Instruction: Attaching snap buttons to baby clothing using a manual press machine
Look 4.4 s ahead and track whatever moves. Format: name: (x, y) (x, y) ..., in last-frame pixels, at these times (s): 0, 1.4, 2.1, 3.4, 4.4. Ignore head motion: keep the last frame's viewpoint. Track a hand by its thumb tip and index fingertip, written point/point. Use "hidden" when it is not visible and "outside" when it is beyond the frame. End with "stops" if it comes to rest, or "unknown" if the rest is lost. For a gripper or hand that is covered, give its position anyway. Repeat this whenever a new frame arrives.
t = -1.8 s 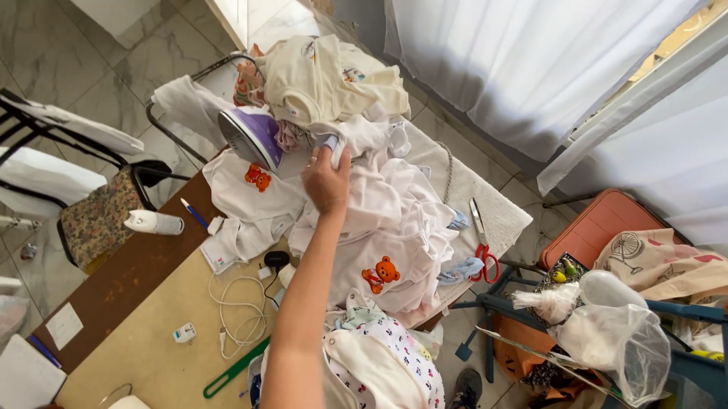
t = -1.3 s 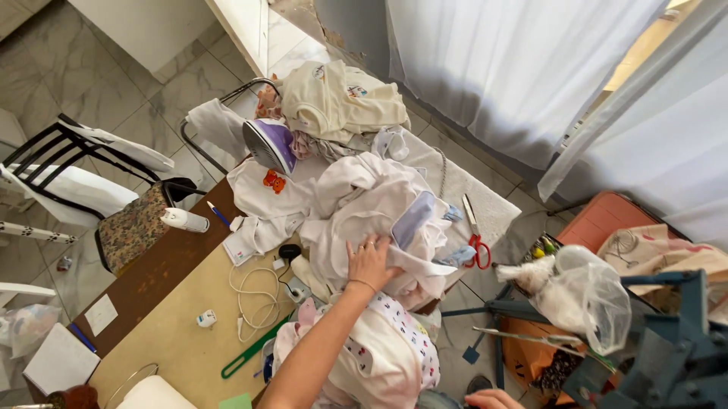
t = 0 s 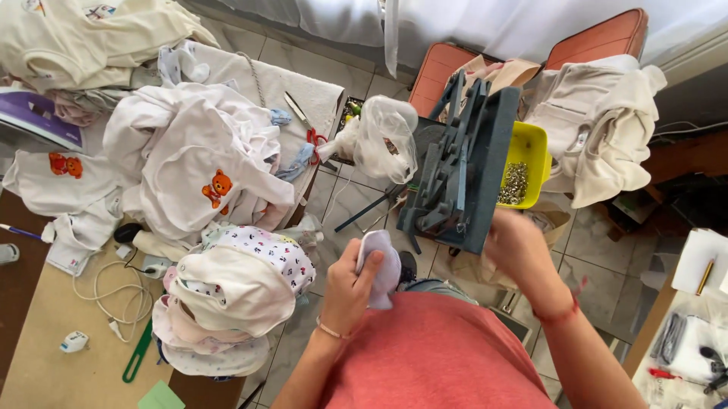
blue striped baby bib: (380, 267) (403, 260) (398, 261) (402, 232) (405, 231)
left hand: (377, 253)/(370, 265) (390, 248)/(396, 262) (391, 247)/(399, 247) (392, 217)/(393, 224) (395, 216)/(395, 219)
right hand: (485, 233)/(489, 231) (493, 186)/(495, 180) (450, 196)/(450, 194) (440, 230)/(436, 222) (414, 228)/(418, 238)

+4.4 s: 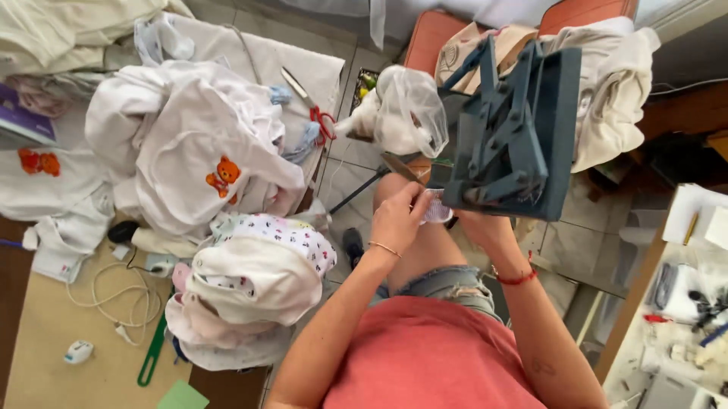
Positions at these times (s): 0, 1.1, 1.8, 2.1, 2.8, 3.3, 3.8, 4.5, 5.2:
blue striped baby bib: (437, 209) (464, 239) (440, 234) (445, 234) (442, 234) (437, 229) (434, 240) (426, 266) (432, 262)
left hand: (430, 194)/(426, 198) (463, 248)/(454, 261) (451, 240)/(444, 241) (450, 240)/(442, 241) (447, 241)/(439, 242) (445, 238)/(439, 238) (430, 233)/(430, 240) (412, 258)/(405, 258) (438, 261)/(438, 221)
right hand: (443, 206)/(448, 216) (513, 114)/(522, 122) (463, 197)/(456, 184) (475, 205)/(470, 192) (524, 153)/(525, 145) (471, 174)/(467, 176) (448, 188)/(442, 191) (458, 264)/(452, 257) (437, 269)/(433, 258)

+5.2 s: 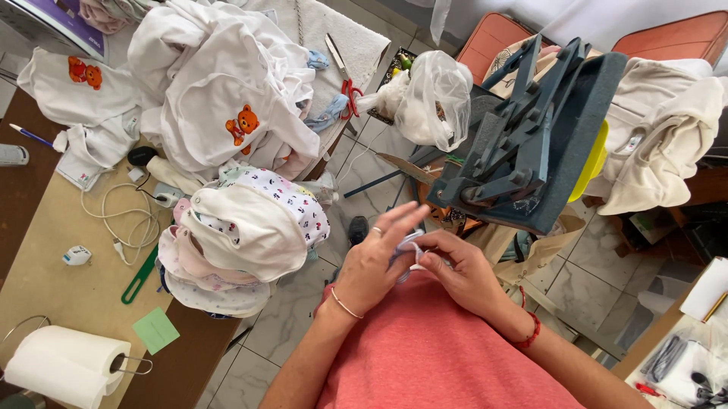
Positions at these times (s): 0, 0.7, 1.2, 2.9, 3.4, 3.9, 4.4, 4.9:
blue striped baby bib: (411, 252) (433, 227) (429, 207) (237, 216) stops
white bib with small printed pattern: outside outside outside outside outside (253, 17) (407, 254) (432, 247)
left hand: (415, 251)/(425, 211) (439, 210)/(434, 208) (433, 186)/(429, 187) (155, 103)/(162, 74) outside (225, 7)/(220, 11) (389, 266)/(398, 247) (390, 276)/(428, 255)
right hand: (413, 259)/(413, 249) (458, 209)/(455, 200) (467, 202)/(463, 186) (426, 240)/(424, 234) unknown

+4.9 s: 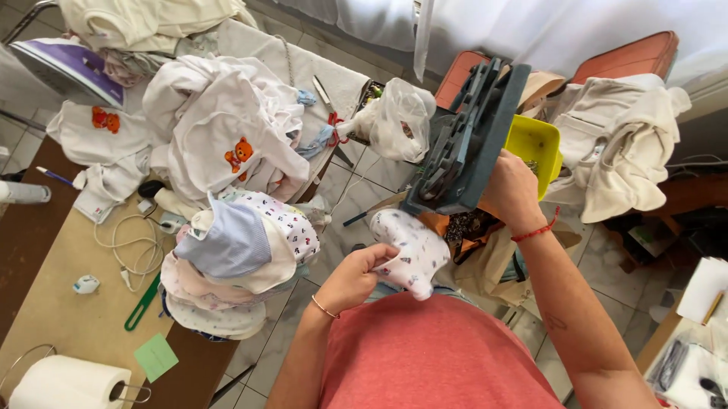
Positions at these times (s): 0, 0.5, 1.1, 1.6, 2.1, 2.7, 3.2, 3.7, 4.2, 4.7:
white bib with small printed pattern: (409, 251) (390, 236) (394, 248) (408, 238) (404, 244) (406, 240) (404, 207) (389, 201) (409, 210) (394, 219)
left hand: (371, 277)/(405, 257) (383, 271)/(394, 255) (399, 249)/(393, 247) (399, 227)/(400, 230) (406, 222)/(408, 222) (410, 223)/(412, 221) (406, 200)/(404, 203) (404, 196)/(401, 201) (401, 197)/(400, 199) (399, 223)/(400, 221)
right hand: (481, 174)/(488, 176) (457, 187)/(454, 192) (474, 185)/(474, 178) (506, 180)/(506, 175) (419, 201)/(420, 206) (422, 213)/(420, 214) (423, 207)/(424, 203) (439, 206)/(438, 199) (442, 200)/(437, 192) (480, 183)/(483, 180)

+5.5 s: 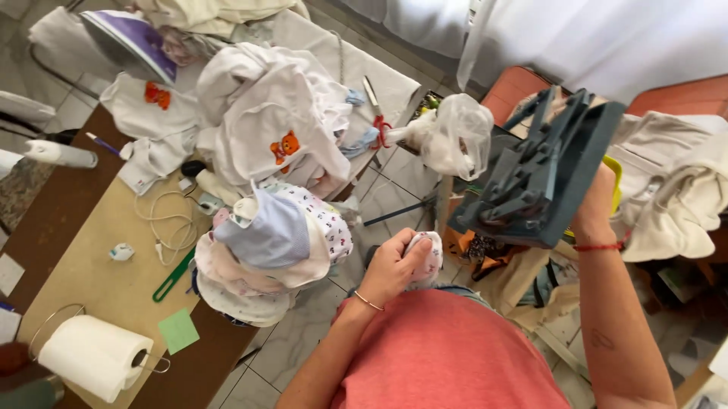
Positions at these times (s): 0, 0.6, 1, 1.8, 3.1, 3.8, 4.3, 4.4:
white bib with small printed pattern: (424, 258) (420, 260) (420, 262) (426, 261) (419, 254) (417, 305) (393, 278) (392, 273)
left hand: (427, 242)/(422, 254) (424, 242)/(422, 254) (425, 243)/(424, 255) (430, 241)/(427, 254) (424, 234)/(421, 249) (430, 342)/(423, 345) (352, 266)/(352, 270) (358, 261)/(357, 266)
right hand: (540, 172)/(540, 172) (495, 216)/(494, 217) (468, 230)/(470, 216) (548, 212)/(552, 209) (475, 217)/(482, 228) (399, 261)/(391, 273) (406, 271)/(388, 260) (411, 264)/(405, 271)

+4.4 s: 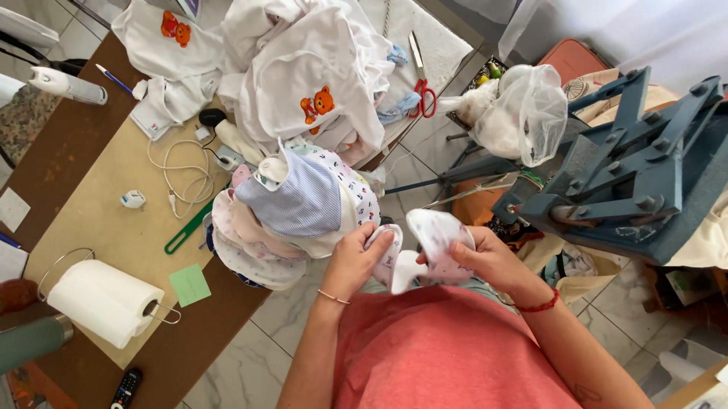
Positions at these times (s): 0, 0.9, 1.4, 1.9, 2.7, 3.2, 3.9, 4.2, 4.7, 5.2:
white bib with small printed pattern: (421, 252) (462, 233) (515, 222) (511, 203) (507, 192) (475, 223) (303, 178) stops
white bib with orange teddy bear: (304, 90) (304, 90) (304, 90) (304, 90) (304, 90) (304, 90) (304, 90) (302, 85) (347, 77) (416, 249)
left hand: (391, 237)/(387, 242) (464, 236)/(462, 214) (511, 216)/(502, 215) (505, 206)/(498, 206) (502, 204)/(493, 205) (480, 233)/(479, 222) (362, 134)/(367, 115) (377, 102)/(360, 83) (318, 108)/(319, 107) (317, 292)/(345, 296)
right hand: (450, 247)/(441, 254) (468, 244)/(462, 232) (524, 213)/(535, 204) (525, 204)/(536, 202) (529, 189)/(539, 195) (497, 238)/(507, 245) (470, 265)/(462, 263) (484, 270)/(474, 265) (454, 246)/(452, 215) (493, 292)/(464, 275)

